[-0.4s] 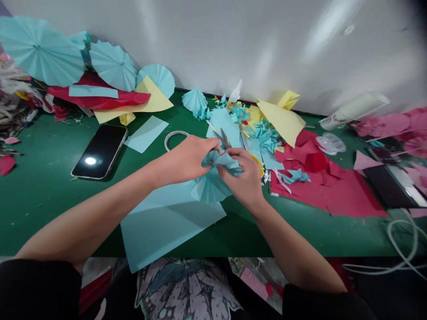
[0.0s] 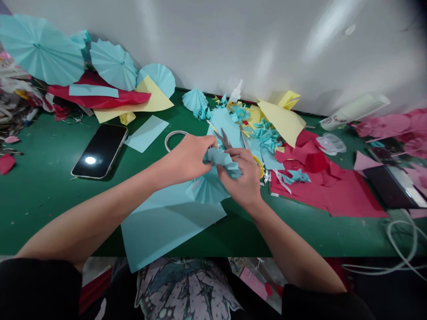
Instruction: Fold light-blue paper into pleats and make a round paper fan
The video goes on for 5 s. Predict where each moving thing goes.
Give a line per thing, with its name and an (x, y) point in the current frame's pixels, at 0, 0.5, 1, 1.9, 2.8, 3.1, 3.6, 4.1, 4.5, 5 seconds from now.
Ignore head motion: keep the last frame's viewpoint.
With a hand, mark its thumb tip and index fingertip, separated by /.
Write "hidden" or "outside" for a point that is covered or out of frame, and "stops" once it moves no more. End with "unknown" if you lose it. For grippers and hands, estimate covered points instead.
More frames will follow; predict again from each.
left hand: (210, 161)/(214, 157) (209, 162)/(214, 157) (209, 165)/(215, 159) (210, 164)/(210, 163) (213, 161)/(207, 164) (214, 163)/(210, 167) unknown

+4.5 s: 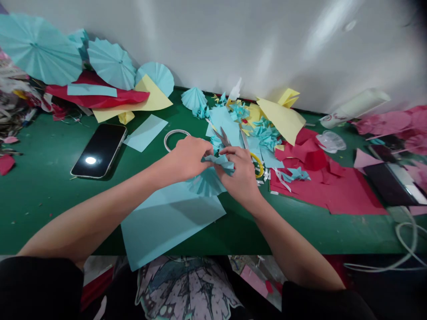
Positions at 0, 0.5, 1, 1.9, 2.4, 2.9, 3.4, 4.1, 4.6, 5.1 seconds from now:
light-blue pleated paper fan: (210, 172) (209, 170) (212, 161) (211, 158) (206, 161) (201, 165) (204, 166) stops
left hand: (212, 163)/(208, 162) (195, 160)/(200, 157) (200, 154)/(191, 137) (194, 165)/(192, 170) (194, 167)/(184, 170) (194, 175)/(184, 168) (197, 178)/(184, 164) (196, 178)/(186, 165) stops
right hand: (217, 164)/(219, 167) (216, 171)/(217, 162) (225, 163)/(227, 150) (226, 159)/(230, 146) (213, 171)/(212, 178) (201, 175)/(202, 176) (201, 176)/(200, 177) stops

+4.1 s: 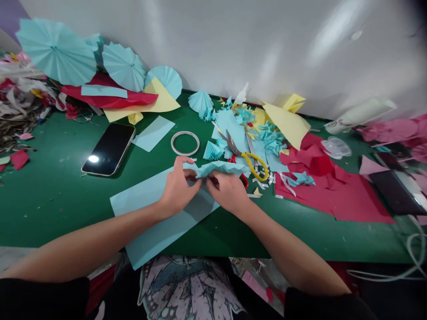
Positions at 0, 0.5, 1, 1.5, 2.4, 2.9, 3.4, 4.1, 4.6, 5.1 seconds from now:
right hand: (208, 179)/(208, 183) (207, 178)/(208, 178) (209, 179)/(208, 180) (207, 181)/(208, 186) (208, 181)/(207, 182) (208, 181)/(207, 184) (208, 181)/(207, 184) (209, 181)/(208, 187) (209, 181)/(208, 185) (212, 183)/(216, 188)

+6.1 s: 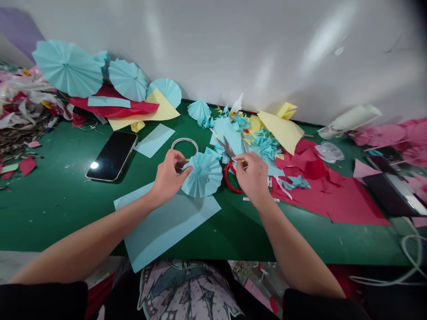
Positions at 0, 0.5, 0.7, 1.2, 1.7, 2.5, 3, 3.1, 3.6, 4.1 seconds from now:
light-blue pleated paper fan: (202, 173) (205, 178) (205, 180) (206, 191) (205, 193) (205, 194) (201, 189) (201, 188) (200, 181) (200, 180)
left hand: (191, 168)/(183, 161) (192, 176)/(191, 169) (192, 177)/(194, 171) (201, 184)/(200, 171) (200, 184)/(200, 175) (201, 184)/(198, 176) (197, 177)/(194, 170) (198, 178)/(194, 170) (193, 170)/(190, 166) (191, 168)/(188, 165)
right hand: (242, 161)/(234, 162) (217, 173)/(216, 163) (214, 176)/(212, 172) (211, 179)/(210, 181) (210, 181)/(210, 183) (209, 183)/(208, 185) (206, 182)/(208, 179) (208, 179)/(209, 178) (214, 172)/(220, 176) (211, 175)/(216, 180)

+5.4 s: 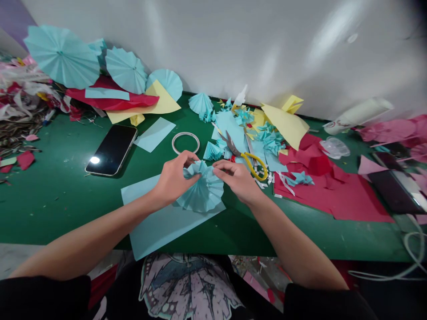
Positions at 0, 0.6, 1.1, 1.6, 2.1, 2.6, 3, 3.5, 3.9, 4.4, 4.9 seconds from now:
light-blue pleated paper fan: (202, 185) (203, 188) (204, 188) (201, 175) (200, 172) (198, 168) (196, 166) (197, 164) (196, 161) (205, 154) (205, 158)
left hand: (199, 174)/(197, 162) (204, 179)/(201, 166) (204, 178)/(202, 167) (197, 166)/(191, 161) (196, 162)/(188, 158) (194, 158)/(186, 157) (193, 154)/(185, 154) (190, 152)/(187, 153) (183, 147)/(181, 152) (197, 171)/(194, 145) (192, 177)/(197, 160)
right hand: (211, 169)/(212, 176) (211, 169)/(212, 174) (211, 165)/(211, 175) (211, 167)/(210, 171) (216, 162)/(212, 170) (218, 160)/(214, 173) (211, 170)/(208, 174) (221, 158)/(214, 170) (207, 172)/(211, 173) (226, 155)/(224, 160) (228, 154)/(228, 162)

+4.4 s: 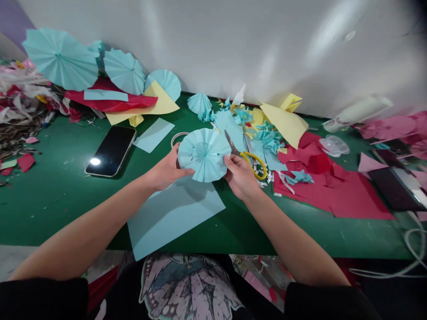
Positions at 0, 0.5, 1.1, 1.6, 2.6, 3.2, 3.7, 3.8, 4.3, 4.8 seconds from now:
light-blue pleated paper fan: (204, 154) (204, 158) (199, 165) (197, 187) (199, 195) stops
left hand: (196, 171)/(193, 145) (191, 177)/(195, 160) (196, 159)/(193, 158) (202, 177)/(202, 164) (198, 188)/(204, 180) (200, 188)/(204, 176) (199, 187)/(203, 177) (199, 187)/(204, 177) (201, 186)/(201, 176) (201, 184)/(200, 175)
right hand: (224, 155)/(223, 159) (227, 154)/(227, 162) (213, 166)/(220, 172) (205, 176)/(212, 181) (203, 189)/(209, 192) (205, 182)/(210, 186) (203, 185)/(212, 190) (204, 185)/(213, 190) (204, 179)/(210, 187) (206, 176)/(211, 184)

